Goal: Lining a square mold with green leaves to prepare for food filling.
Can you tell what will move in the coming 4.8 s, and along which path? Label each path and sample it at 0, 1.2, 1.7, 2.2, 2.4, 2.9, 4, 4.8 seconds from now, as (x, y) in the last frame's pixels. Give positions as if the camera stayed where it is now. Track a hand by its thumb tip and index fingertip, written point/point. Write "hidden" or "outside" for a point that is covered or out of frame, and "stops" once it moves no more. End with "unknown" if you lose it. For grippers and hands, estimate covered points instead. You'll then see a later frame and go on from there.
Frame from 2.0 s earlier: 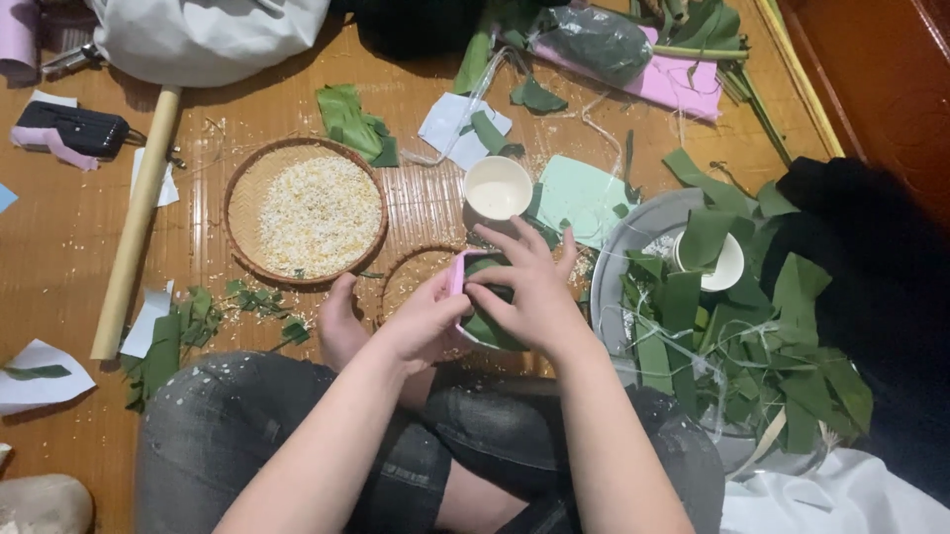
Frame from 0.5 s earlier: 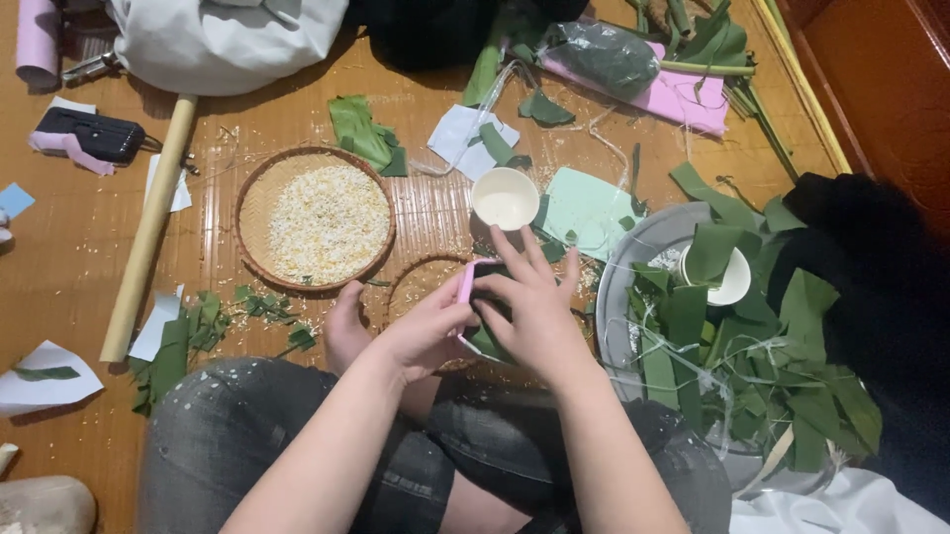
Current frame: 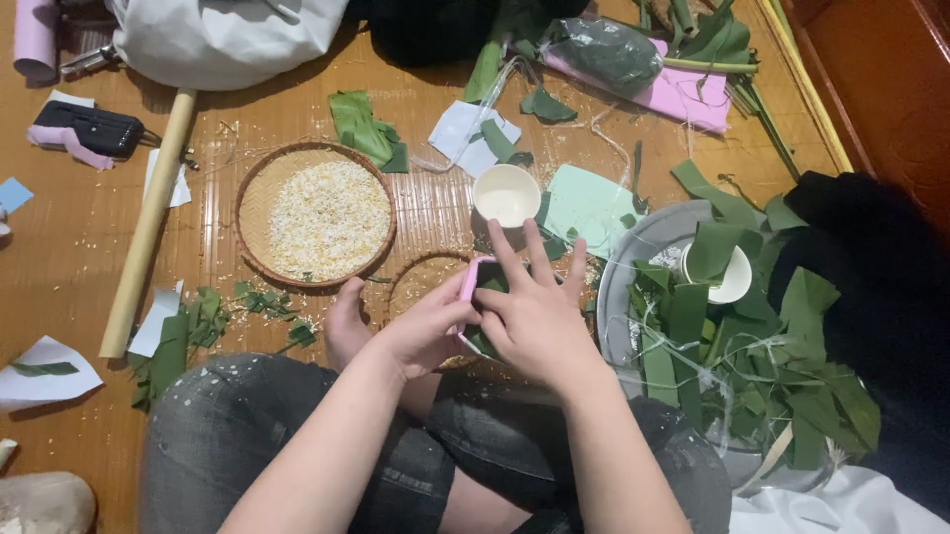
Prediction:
pink square paper mold lined with green leaves: (493, 307) (498, 296) (503, 290) (502, 287) (505, 286) (506, 285) (498, 286) (480, 283)
left hand: (475, 319)/(490, 265) (473, 299)/(478, 261) (450, 265)/(474, 266) (446, 259)/(463, 273) (442, 257)/(445, 275) (454, 275)/(457, 283) (442, 263)/(466, 271) (419, 262)/(443, 267)
right hand: (490, 313)/(480, 308) (515, 265)/(519, 257) (516, 260)/(518, 259) (521, 259)/(517, 260) (521, 258)/(517, 260) (527, 255)/(521, 255) (520, 254)/(514, 255) (493, 251)/(491, 252)

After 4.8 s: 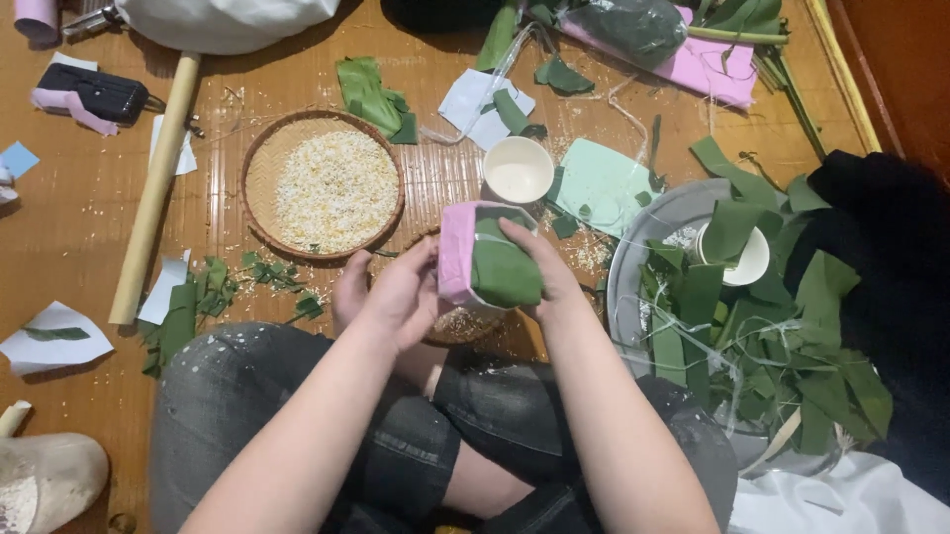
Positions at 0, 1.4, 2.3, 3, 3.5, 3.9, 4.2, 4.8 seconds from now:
pink square paper mold lined with green leaves: (488, 257) (458, 250) (475, 271) (482, 274) (464, 247) (456, 251) stops
left hand: (426, 233)/(452, 239) (437, 223)/(435, 222) (452, 238)/(454, 234) (461, 227)/(468, 230) (440, 218)/(441, 215) (432, 231)/(428, 219) (435, 241)/(433, 233) (462, 245)/(451, 244)
right hand: (503, 224)/(500, 225) (510, 217)/(485, 218) (541, 256)/(522, 255) (525, 215)/(509, 218) (531, 212)/(516, 216) (460, 255)/(475, 233) (463, 262)/(474, 243) (473, 248)/(471, 242)

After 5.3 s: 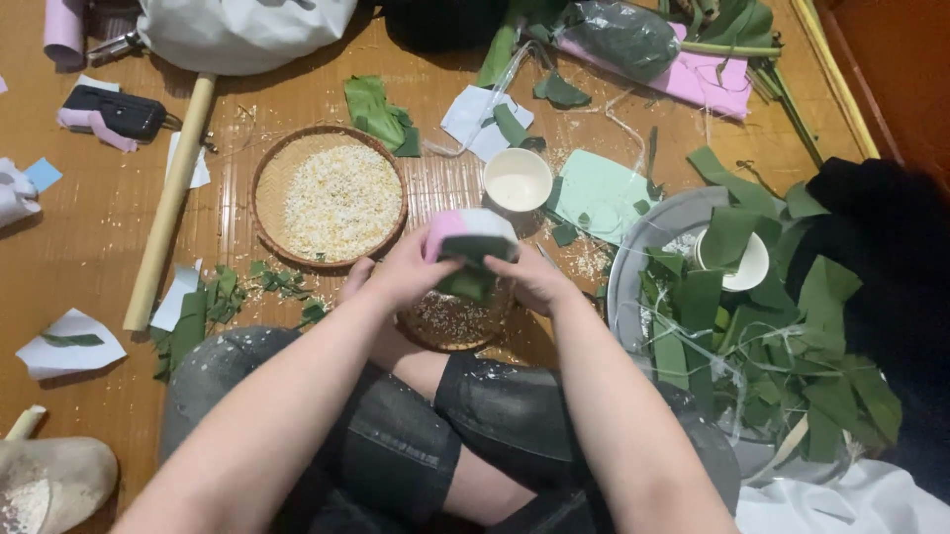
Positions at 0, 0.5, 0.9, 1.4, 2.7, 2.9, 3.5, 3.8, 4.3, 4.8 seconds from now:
pink square paper mold lined with green leaves: (471, 252) (470, 282) (461, 293) (456, 290) stops
left hand: (458, 266)/(454, 236) (455, 292)/(468, 286) (413, 331)/(446, 297) (456, 328)/(473, 282) (456, 314)/(457, 276) (455, 312)/(451, 283) (453, 297)/(447, 295) (458, 292)/(446, 294) (453, 307)/(455, 307) (456, 305)/(456, 308)
right hand: (483, 257)/(481, 238) (488, 242)/(482, 239) (480, 267)/(484, 245) (478, 271)/(478, 263) (486, 283)/(492, 275) (479, 288)/(486, 276) (480, 282)/(485, 278) (472, 283)/(476, 283) (464, 294)/(467, 287) (464, 309)/(462, 294)

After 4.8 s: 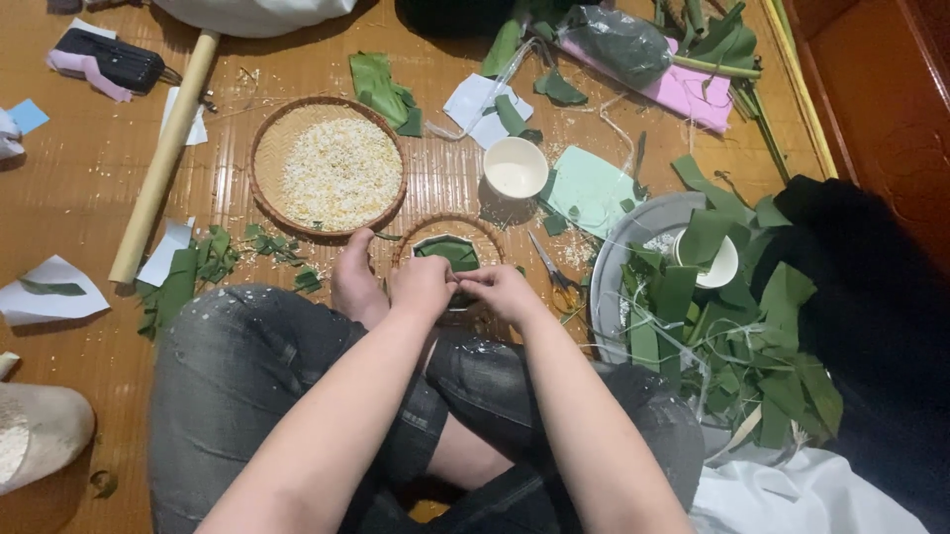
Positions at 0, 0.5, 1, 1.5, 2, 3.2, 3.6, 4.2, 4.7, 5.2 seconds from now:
left hand: (450, 286)/(448, 289) (452, 277)/(452, 281) (457, 273)/(454, 266) (449, 269)/(448, 266) (448, 281)/(455, 279) (452, 283)/(445, 280) (455, 275)/(448, 272) (457, 271)/(448, 273) (459, 276)/(445, 270) (456, 287)/(446, 285)
right hand: (459, 289)/(457, 275) (462, 290)/(458, 282) (468, 276)/(459, 275) (469, 270)/(463, 265) (473, 269)/(473, 267) (478, 280)/(461, 259) (493, 272)/(486, 232) (473, 290)/(464, 264) (464, 284)/(458, 267) (467, 277)/(468, 277)

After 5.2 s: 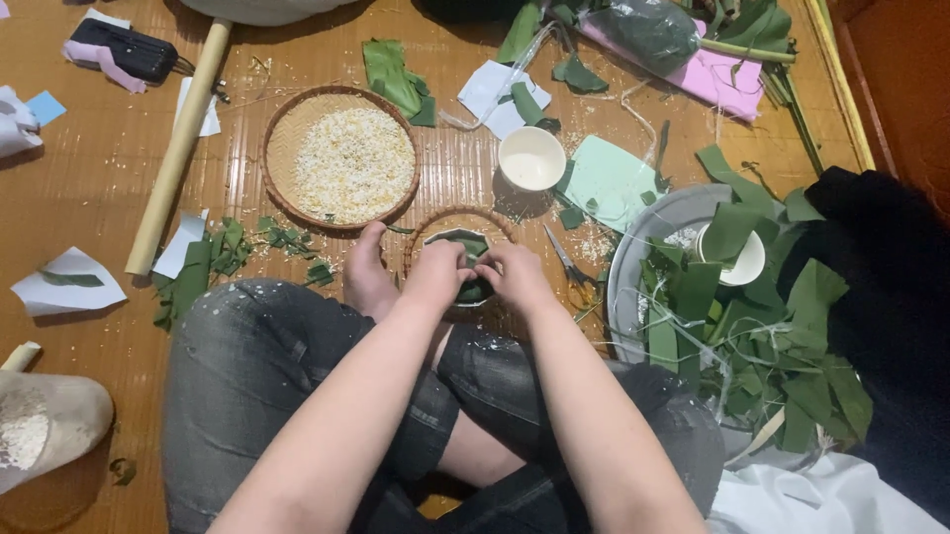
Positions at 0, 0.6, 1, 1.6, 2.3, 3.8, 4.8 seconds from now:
left hand: (469, 278)/(458, 276) (464, 268)/(460, 266) (463, 261)/(468, 256) (467, 268)/(469, 268) (465, 285)/(455, 286) (470, 273)/(473, 283) (463, 278)/(463, 283)
right hand: (479, 268)/(481, 268) (480, 266)/(484, 266) (485, 269)/(487, 270) (487, 271)/(489, 268) (505, 258)/(512, 246) (489, 290)/(484, 287) (472, 296)/(476, 293)

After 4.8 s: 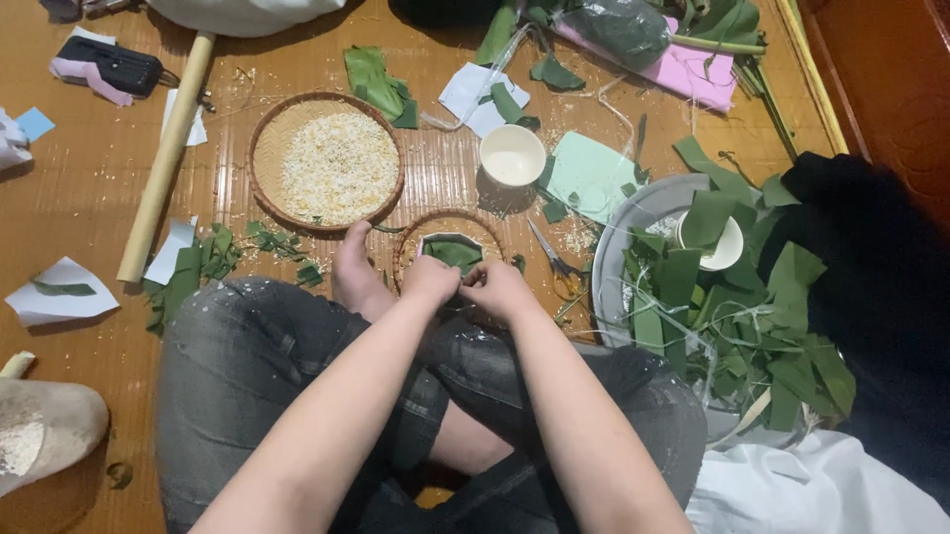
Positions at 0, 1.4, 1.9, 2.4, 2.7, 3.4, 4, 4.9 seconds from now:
left hand: (453, 274)/(455, 280) (450, 274)/(449, 280) (461, 271)/(455, 270) (453, 275)/(450, 280) (456, 279)/(452, 281) (448, 274)/(454, 282) (449, 276)/(450, 276) (454, 276)/(447, 263)
right hand: (463, 292)/(467, 288) (477, 283)/(478, 278) (473, 271)/(476, 267) (467, 287)/(468, 285) (471, 287)/(470, 282) (473, 280)/(471, 277) (468, 276)/(476, 270) (471, 289)/(468, 286)

